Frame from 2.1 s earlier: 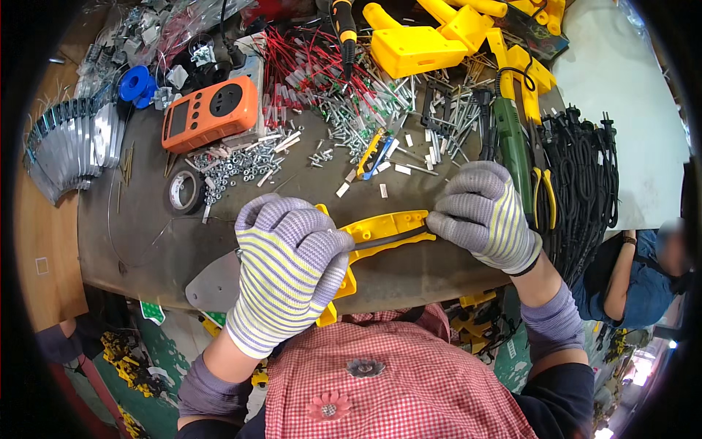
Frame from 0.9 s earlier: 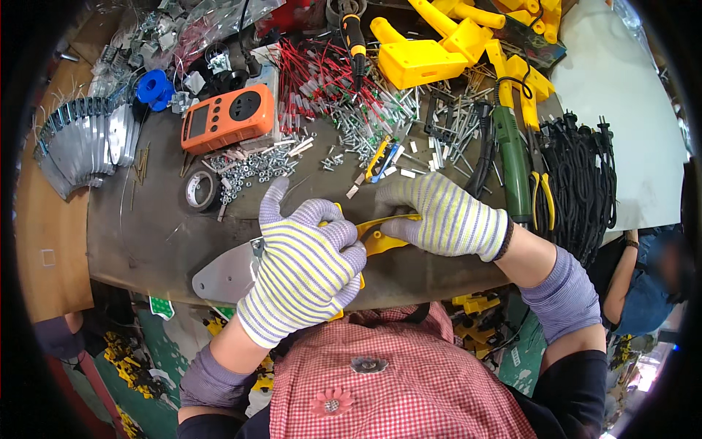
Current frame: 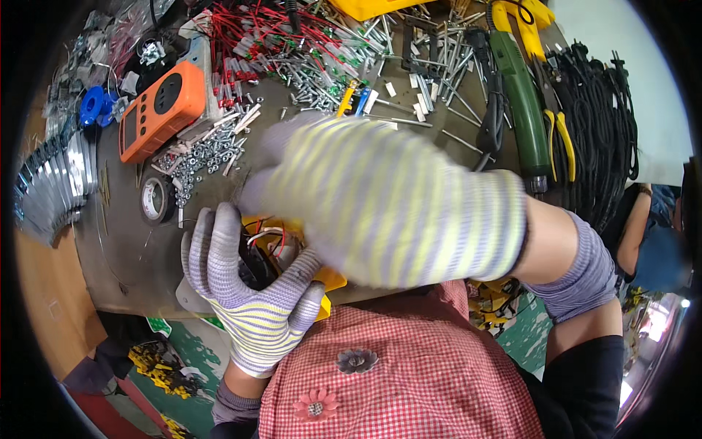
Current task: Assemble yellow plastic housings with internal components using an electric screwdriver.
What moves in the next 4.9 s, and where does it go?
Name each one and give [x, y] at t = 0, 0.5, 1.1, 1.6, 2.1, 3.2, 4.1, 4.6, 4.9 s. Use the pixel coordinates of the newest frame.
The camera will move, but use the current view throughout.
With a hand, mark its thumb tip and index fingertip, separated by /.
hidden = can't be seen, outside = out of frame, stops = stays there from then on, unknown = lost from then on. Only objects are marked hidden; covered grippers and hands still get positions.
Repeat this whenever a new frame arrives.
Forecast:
yellow housing base with metal heating plate and cord: [287, 255] [288, 268] [302, 250] [318, 240] [309, 242] [312, 240] [314, 233] [311, 236] [280, 264]
yellow plastic housing cover: [501, 13] [501, 13] [501, 13] [501, 13] outside [510, 166] [646, 208] [458, 277] [330, 242]
left hand: [324, 279]/[310, 249] [323, 285]/[305, 251] [325, 278]/[322, 266] [333, 285]/[337, 250] [316, 286]/[321, 259] [326, 281]/[327, 250] [331, 278]/[330, 243] [326, 274]/[328, 243] [287, 305]/[258, 293]
right hand: [304, 234]/[288, 200] [286, 246]/[275, 225] [302, 270]/[282, 257] [348, 232]/[318, 214] outside [496, 205]/[521, 124] [604, 222]/[570, 106] [402, 267]/[396, 178] [382, 225]/[351, 187]

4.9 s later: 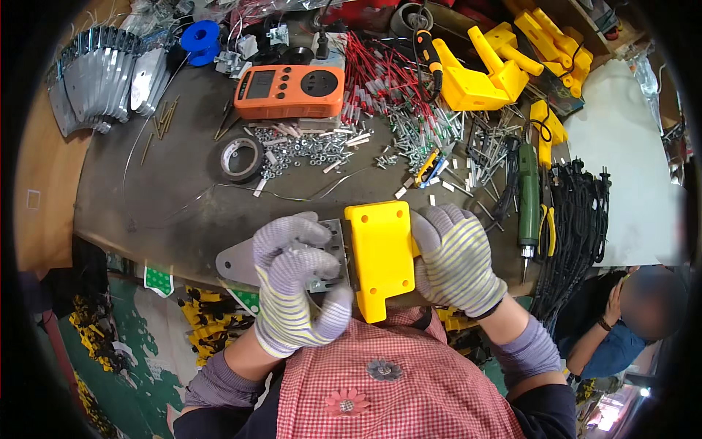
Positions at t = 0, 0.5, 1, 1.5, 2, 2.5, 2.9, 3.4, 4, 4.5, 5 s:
yellow housing base with metal heating plate and cord: [342, 258] [354, 257] [349, 256] [373, 252] [339, 248] stops
yellow plastic housing cover: [386, 252] [379, 249] [377, 249] [417, 243] [377, 248] stops
long silver screw: hidden hidden hidden hidden hidden [415, 186] [410, 196] [405, 208] stops
long silver screw: hidden hidden hidden hidden hidden [427, 253] [420, 262] [408, 268] [412, 263] stops
left hand: [351, 289]/[334, 270] [369, 312]/[391, 226] [378, 308]/[386, 219] [435, 295]/[444, 203] [445, 172]/[443, 168] [393, 178]/[407, 174] [408, 207]/[425, 197] [314, 150]/[332, 143] [332, 173]/[337, 161] [336, 179]/[338, 166] [336, 154]/[330, 146]
right hand: [423, 252]/[415, 217] [417, 251]/[420, 217] [405, 204]/[415, 206] [440, 216]/[443, 188] [484, 170]/[490, 163] [426, 263]/[437, 237] [435, 268]/[436, 252] [426, 280]/[422, 268] [381, 188]/[379, 178] [388, 171]/[372, 149] [382, 171]/[370, 156]

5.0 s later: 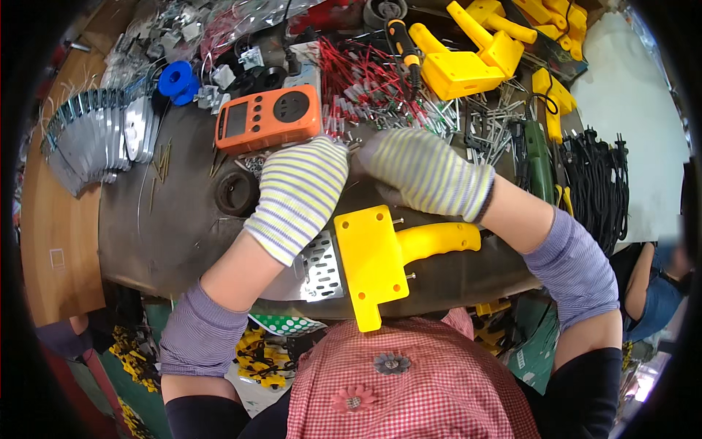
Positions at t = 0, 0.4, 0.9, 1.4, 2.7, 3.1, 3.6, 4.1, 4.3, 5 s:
yellow housing base with metal heating plate and cord: [340, 266] [340, 266] [338, 261] [337, 260] [339, 281] [350, 270] [339, 260] [341, 260] [341, 259] [335, 258]
yellow plastic housing cover: [377, 258] [377, 258] [372, 256] [374, 255] [372, 274] [384, 267] [377, 250] [379, 248] [380, 249] [369, 248]
green electric screwdriver: [537, 170] [537, 170] [537, 170] [537, 170] [538, 175] [528, 172] [601, 274] [585, 296] [580, 312] [594, 270]
left hand: [329, 168]/[322, 161] [325, 164]/[326, 156] [353, 305]/[359, 294] [353, 316]/[368, 301] [450, 225]/[444, 216] [428, 254]/[439, 225] [441, 259]/[439, 226] [434, 255]/[435, 230] [437, 254]/[437, 231] [438, 256]/[431, 236]
right hand: [374, 180]/[360, 167] [384, 217]/[368, 186] [407, 296]/[389, 259] [395, 237]/[380, 186] [538, 177]/[554, 157] [521, 183]/[542, 151] [598, 313]/[587, 224] [565, 354]/[552, 277] [551, 349]/[552, 259] [545, 302]/[535, 244]

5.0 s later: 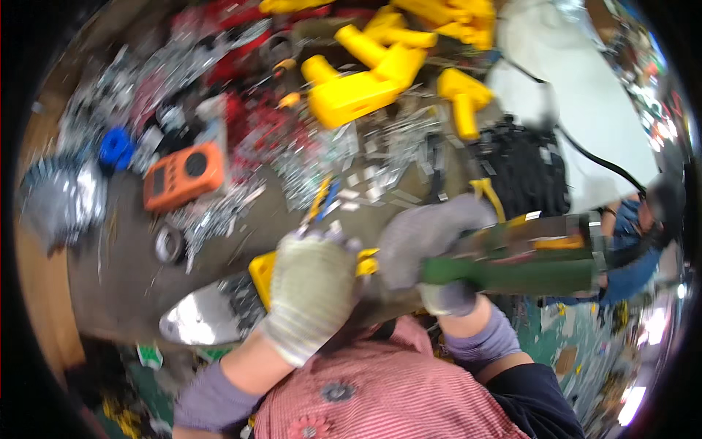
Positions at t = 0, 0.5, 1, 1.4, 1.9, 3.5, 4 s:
yellow housing base with metal heating plate and cord: [263, 294] [280, 290] [273, 291] [292, 287] [296, 287] [316, 335] [317, 330]
yellow plastic housing cover: [294, 280] [303, 285] [307, 273] [317, 272] [319, 274] [337, 327] [340, 320]
green electric screwdriver: [505, 261] [480, 268] [612, 350] [429, 380] [423, 364] outside [426, 415]
left hand: [359, 276]/[348, 258] [315, 261]/[298, 234] [283, 268]/[267, 239] [302, 264]/[282, 236] [306, 263]/[284, 232] [335, 316]/[327, 273] [331, 317]/[319, 277]
right hand: [437, 309]/[421, 249] [380, 306]/[366, 230] [407, 397]/[410, 308] [432, 423]/[394, 325] [436, 383]/[394, 336] outside/[325, 403] outside/[357, 381]

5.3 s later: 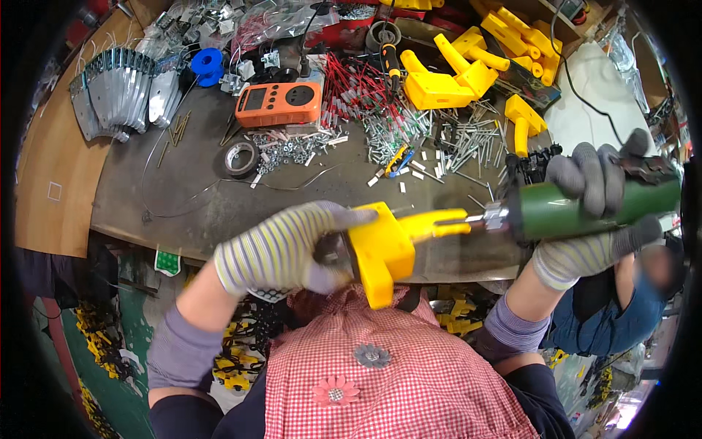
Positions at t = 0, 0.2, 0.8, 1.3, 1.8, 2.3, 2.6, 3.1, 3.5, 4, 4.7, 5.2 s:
yellow housing base with metal heating plate and cord: [353, 258] [328, 228] [332, 247] [337, 253] [337, 255] [339, 254] [340, 251] [338, 253] [335, 253] [334, 252] [339, 250] [344, 251]
yellow plastic housing cover: [385, 248] [365, 219] [365, 242] [369, 252] [369, 253] [372, 252] [372, 249] [372, 249] [369, 249] [368, 248] [371, 247] [376, 246]
green electric screwdriver: [576, 206] [556, 214] [531, 212] [519, 207] [504, 203] [491, 204] [490, 204] [486, 197] [494, 204] [519, 229] [492, 248] [483, 252]
long silver screw: hidden hidden [393, 204] [396, 228] [394, 230] [395, 229] [390, 226] [392, 230] [387, 224] [387, 221] [392, 220] hidden
long silver screw: hidden hidden [400, 254] [402, 272] [403, 274] [406, 270] [406, 265] [407, 268] stops
left hand: [352, 276]/[378, 221] [325, 245]/[355, 196] [325, 275]/[364, 216] [326, 279]/[370, 238] [324, 283]/[369, 240] [333, 284]/[372, 232] [337, 288]/[363, 212] [337, 285]/[353, 206] [334, 281]/[350, 204] [334, 279]/[346, 201] [334, 276]/[350, 199] [341, 279]/[357, 194]
right hand: [648, 249]/[626, 134] [610, 216]/[594, 170] [574, 206]/[558, 183] [564, 209]/[546, 192] [556, 204]/[535, 189] [547, 202]/[526, 191] [543, 203]/[521, 188] [542, 193]/[519, 184] [544, 199]/[519, 188] [570, 230]/[549, 215] [547, 247]/[523, 233] [546, 247]/[523, 234]

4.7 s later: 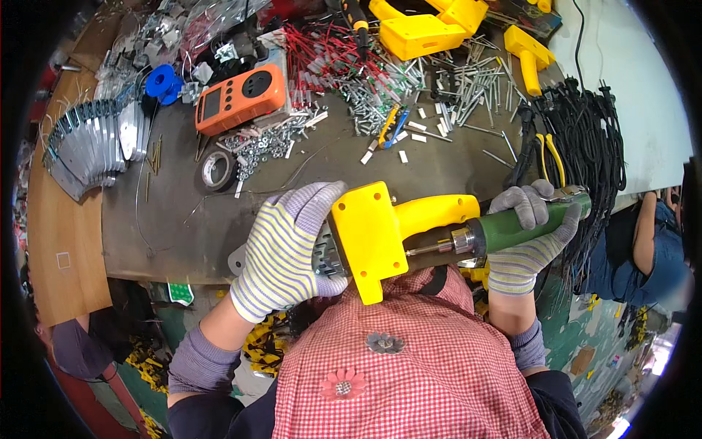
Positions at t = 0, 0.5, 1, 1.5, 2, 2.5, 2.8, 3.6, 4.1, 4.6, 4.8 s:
yellow housing base with metal heating plate and cord: [340, 247] [346, 248] [358, 245] [330, 238] [336, 253] [336, 221] [326, 210] [294, 215] [318, 205] [329, 214] [322, 221]
yellow plastic housing cover: [376, 236] [381, 235] [392, 232] [370, 225] [372, 237] [369, 205] [348, 179] [302, 187] [345, 176] [352, 191] [340, 197]
green electric screwdriver: [518, 225] [505, 227] [528, 128] [539, 91] [513, 127] stops
yellow-handled pliers: [546, 147] [546, 147] [546, 147] [546, 147] [549, 147] [578, 181] [457, 275] [349, 322] [423, 328] [365, 352] outside
left hand: [343, 274]/[339, 189] [351, 276]/[346, 180] [357, 275]/[352, 181] [303, 286]/[275, 221] [299, 300]/[262, 245] [296, 281]/[265, 249] [303, 269]/[275, 262] [268, 255]/[264, 255] [247, 237]/[236, 199] [282, 246]/[261, 216] [291, 256]/[266, 222]
right hand: [579, 207]/[551, 193] [578, 205]/[550, 192] [536, 131]/[550, 86] [530, 109]/[540, 68] [544, 173]/[552, 146] [595, 175]/[590, 178] [554, 307]/[529, 227] [433, 337]/[461, 230] [456, 334]/[477, 241] [446, 267]/[437, 230] [486, 292]/[540, 200]

